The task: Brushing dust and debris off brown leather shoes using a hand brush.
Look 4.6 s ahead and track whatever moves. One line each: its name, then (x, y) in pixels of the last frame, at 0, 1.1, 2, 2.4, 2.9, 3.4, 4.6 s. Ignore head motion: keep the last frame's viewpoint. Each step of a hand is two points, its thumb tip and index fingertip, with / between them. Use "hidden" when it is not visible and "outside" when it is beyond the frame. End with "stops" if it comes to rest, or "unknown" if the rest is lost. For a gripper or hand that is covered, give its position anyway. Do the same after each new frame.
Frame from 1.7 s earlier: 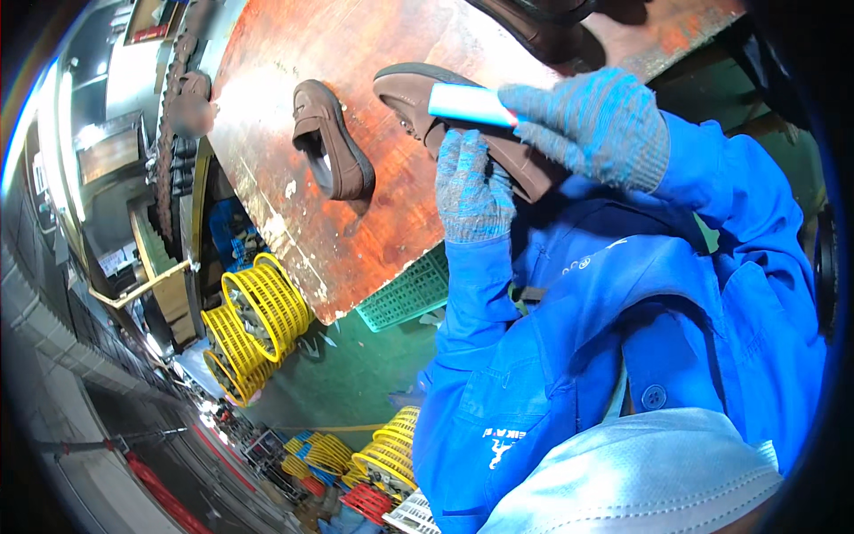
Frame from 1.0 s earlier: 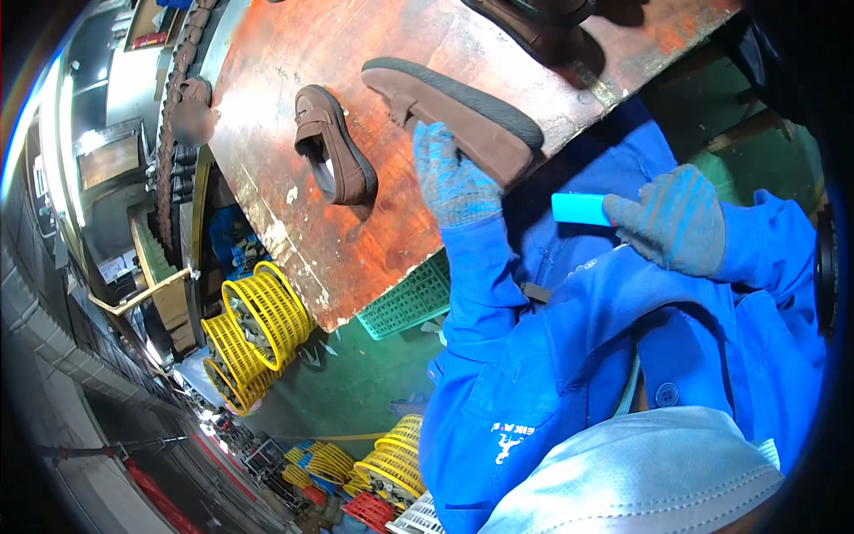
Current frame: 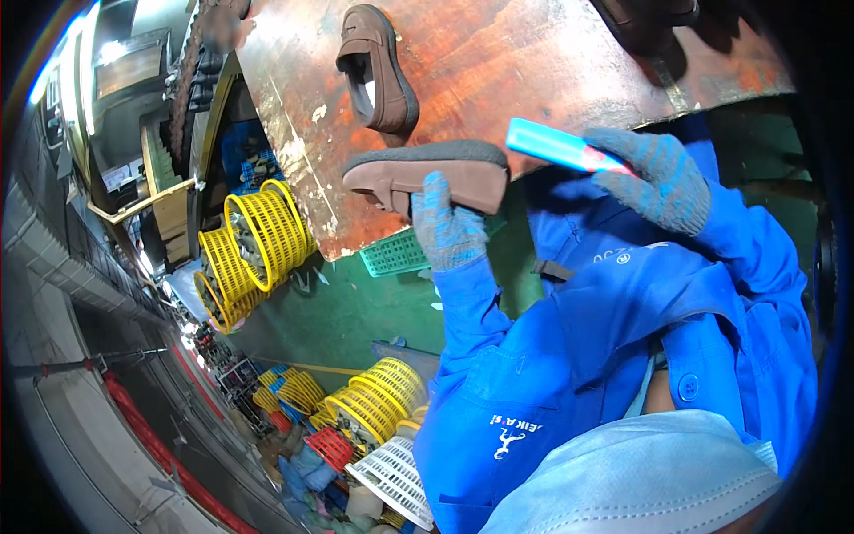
blue hand brush: (563, 147) (462, 52) (513, 55) (633, 120) (490, 72) (505, 42) (488, 187)
brown leather loafer: (427, 176) (392, 179) (353, 175) stops
brown leather loafer: (378, 71) (378, 71) (472, 116) (515, 95) (495, 108) (507, 92) (503, 128)
left hand: (431, 179)/(418, 159) (398, 188)/(387, 167) (508, 130)/(512, 127) (571, 115)/(570, 116) (570, 115)/(574, 120) (536, 168)/(446, 139) (542, 230)/(489, 234)
right hand: (603, 183)/(588, 138) (508, 78)/(492, 58) (558, 83)/(540, 68) (681, 154)/(666, 119) (540, 87)/(528, 55) (559, 72)/(540, 35) (554, 198)/(522, 162)

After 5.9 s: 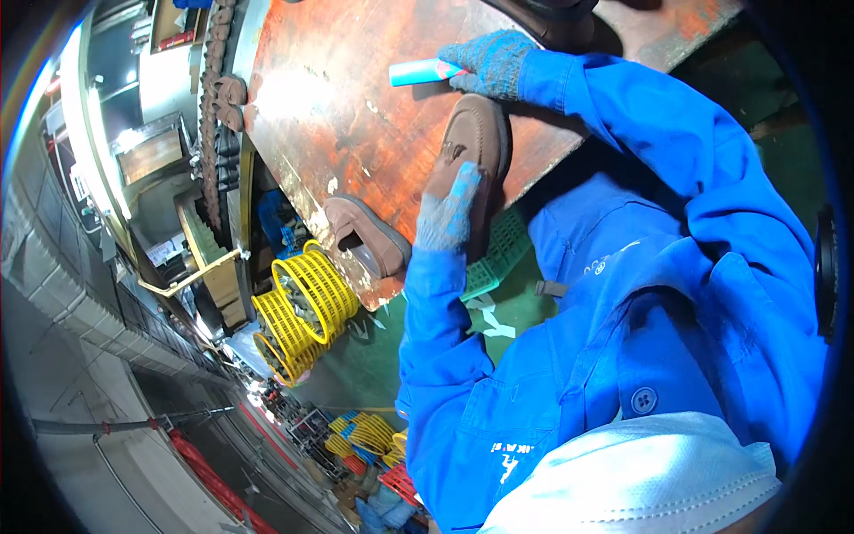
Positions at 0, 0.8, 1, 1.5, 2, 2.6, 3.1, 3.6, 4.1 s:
blue hand brush: (423, 72) (485, 158) (482, 141) (480, 108) (502, 161) (441, 137) (406, 90) (492, 146) (536, 82)
brown leather loafer: (470, 158) (464, 190) (474, 191) (486, 200) (484, 190) (475, 190) (511, 203) (481, 184) (481, 158)
left hand: (473, 174)/(468, 159) (439, 204)/(439, 177) (460, 198)/(457, 170) (438, 208)/(447, 172) (438, 196)/(453, 159) (455, 191)/(487, 184) (494, 204)/(503, 189) (442, 200)/(455, 164) (530, 196)/(518, 172)
right hand: (461, 84)/(445, 61) (532, 182)/(508, 163) (521, 176)/(499, 156) (533, 158)/(507, 126) (545, 184)/(520, 165) (487, 153)/(477, 129) (480, 118)/(451, 97) (538, 177)/(519, 155) (587, 108)/(557, 78)

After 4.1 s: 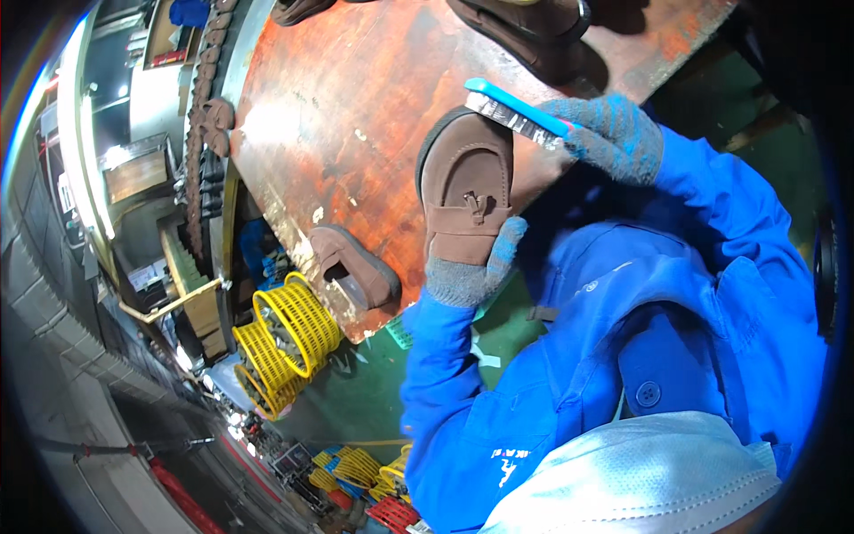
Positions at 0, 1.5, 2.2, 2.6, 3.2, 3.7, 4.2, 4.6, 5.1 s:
blue hand brush: (518, 113) (553, 120) (439, 205) (585, 123) (576, 140) (565, 131) (561, 122) (468, 180) (559, 126)
brown leather loafer: (466, 191) (483, 187) (469, 211) (487, 184) (466, 177) (456, 171) (471, 184) (453, 213) (468, 188)
left hand: (514, 226)/(502, 202) (538, 199)/(533, 195) (540, 186)/(537, 179) (534, 203)/(532, 193) (459, 198)/(441, 178) (470, 201)/(434, 183) (472, 193)/(480, 174) (472, 197)/(472, 174) (477, 194)/(478, 180)
right hand: (568, 135)/(538, 108) (599, 133)/(563, 84) (479, 197)/(455, 173) (622, 140)/(591, 98) (604, 173)/(589, 129) (606, 161)/(582, 115) (610, 136)/(574, 95) (515, 175)/(488, 144) (603, 140)/(572, 100)

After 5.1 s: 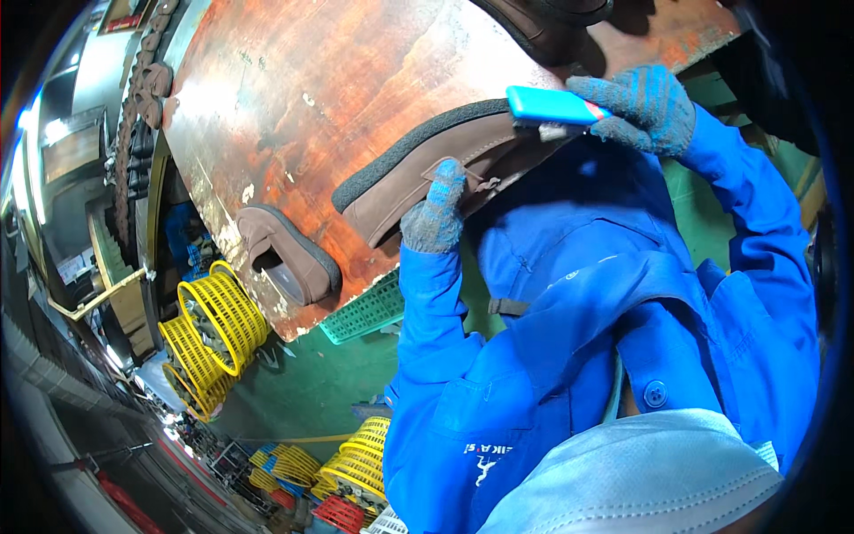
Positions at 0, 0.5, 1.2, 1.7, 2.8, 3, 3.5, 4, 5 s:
blue hand brush: (555, 108) (570, 115) (481, 97) (471, 136) (452, 151) (442, 160) (271, 164) (433, 151) (442, 151)
brown leather loafer: (434, 164) (438, 167) (433, 170) (432, 179) (406, 177) (389, 188) (425, 179) (387, 190) (407, 181)
left hand: (445, 172)/(445, 157) (462, 181)/(461, 162) (461, 179)/(458, 152) (450, 177)/(447, 161) (408, 188)/(394, 160) (401, 198)/(377, 169) (462, 174)/(410, 131) (420, 185)/(386, 147) (500, 153)/(496, 131)
right hand: (600, 130)/(576, 84) (610, 140)/(579, 84) (535, 115)/(505, 70) (540, 139)/(490, 97) (521, 163)/(480, 114) (507, 170)/(465, 124) (371, 158)/(317, 109) (506, 171)/(456, 113) (496, 159)/(494, 125)

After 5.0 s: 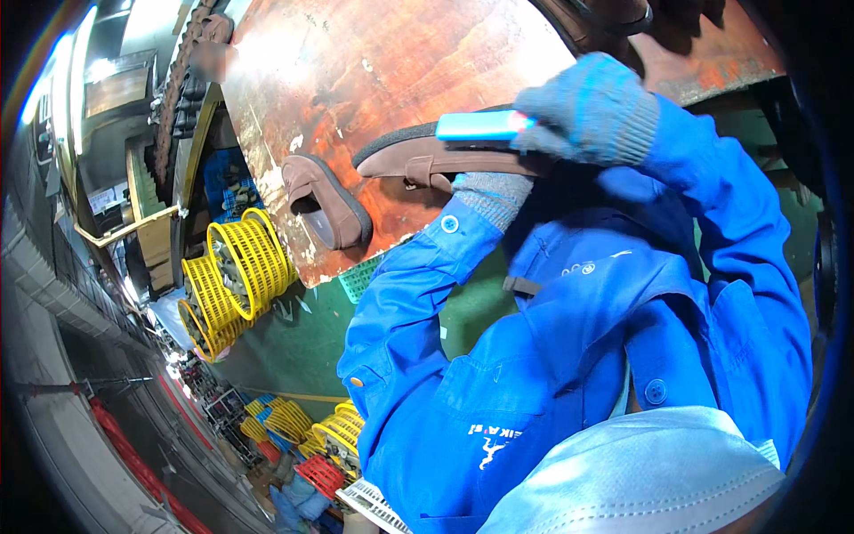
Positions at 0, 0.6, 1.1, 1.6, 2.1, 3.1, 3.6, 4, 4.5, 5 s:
blue hand brush: (482, 127) (569, 127) (532, 137) (514, 134) (502, 120) (487, 101) (584, 126) (548, 93) (544, 101) (623, 129)
brown leather loafer: (447, 154) (453, 142) (448, 133) (445, 130) (444, 121) (437, 103) (469, 110) (478, 89) (467, 97) (463, 95)
left hand: (538, 141)/(536, 121) (516, 169)/(522, 147) (520, 157)/(511, 122) (516, 148)/(500, 115) (504, 136)/(489, 119) (493, 128)/(471, 103) (471, 136)/(472, 113) (537, 124)/(518, 87) (539, 135)/(519, 96) (514, 117)/(481, 85)
right hand: (529, 141)/(532, 111) (614, 159)/(598, 106) (599, 164)/(558, 124) (585, 158)/(543, 121) (563, 139)/(522, 107) (562, 130)/(530, 99) (625, 172)/(618, 141) (603, 135)/(581, 86) (603, 125)/(568, 90) (670, 164)/(658, 133)

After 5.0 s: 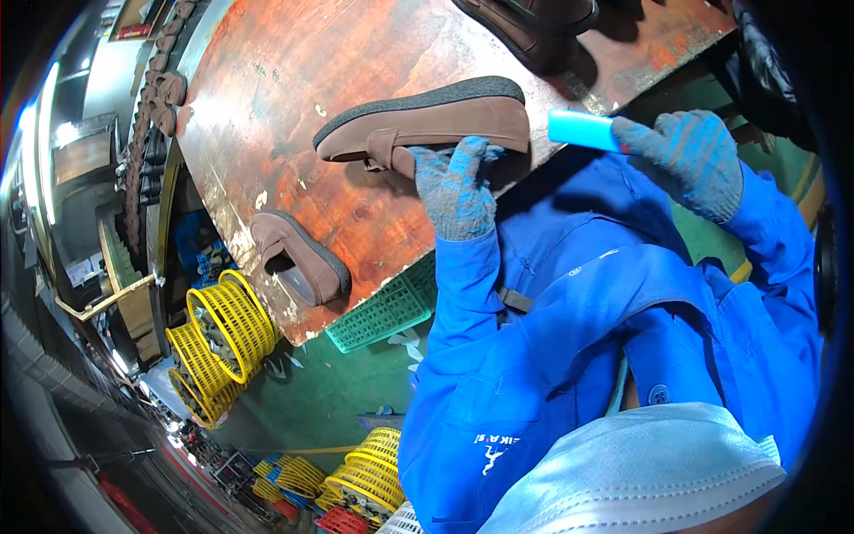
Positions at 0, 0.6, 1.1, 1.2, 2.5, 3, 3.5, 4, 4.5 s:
blue hand brush: (588, 131) (591, 55) (430, 156) (503, 122) (473, 107) (475, 84) (475, 88) (471, 87) (412, 188)
brown leather loafer: (299, 258) (299, 258) (299, 258) (299, 258) (299, 260) (324, 176) (373, 174) (373, 174) (382, 178)
brown leather loafer: (424, 127) (477, 137) (468, 148) (471, 143) (322, 217) stops
left hand: (477, 140)/(439, 113) (469, 184)/(464, 185) (451, 190)/(444, 193) (466, 179)/(453, 171) (320, 287)/(315, 296) (375, 249)/(354, 242) (377, 234)/(343, 230) (417, 232)/(387, 234) (416, 253)/(413, 250)
right hand: (640, 155)/(623, 127) (656, 105)/(634, 57) (497, 151)/(464, 137) (571, 125)/(533, 106) (521, 121)/(498, 93) (518, 104)/(501, 72) (519, 107)/(499, 74) (514, 106)/(498, 75) (463, 171)/(437, 151)

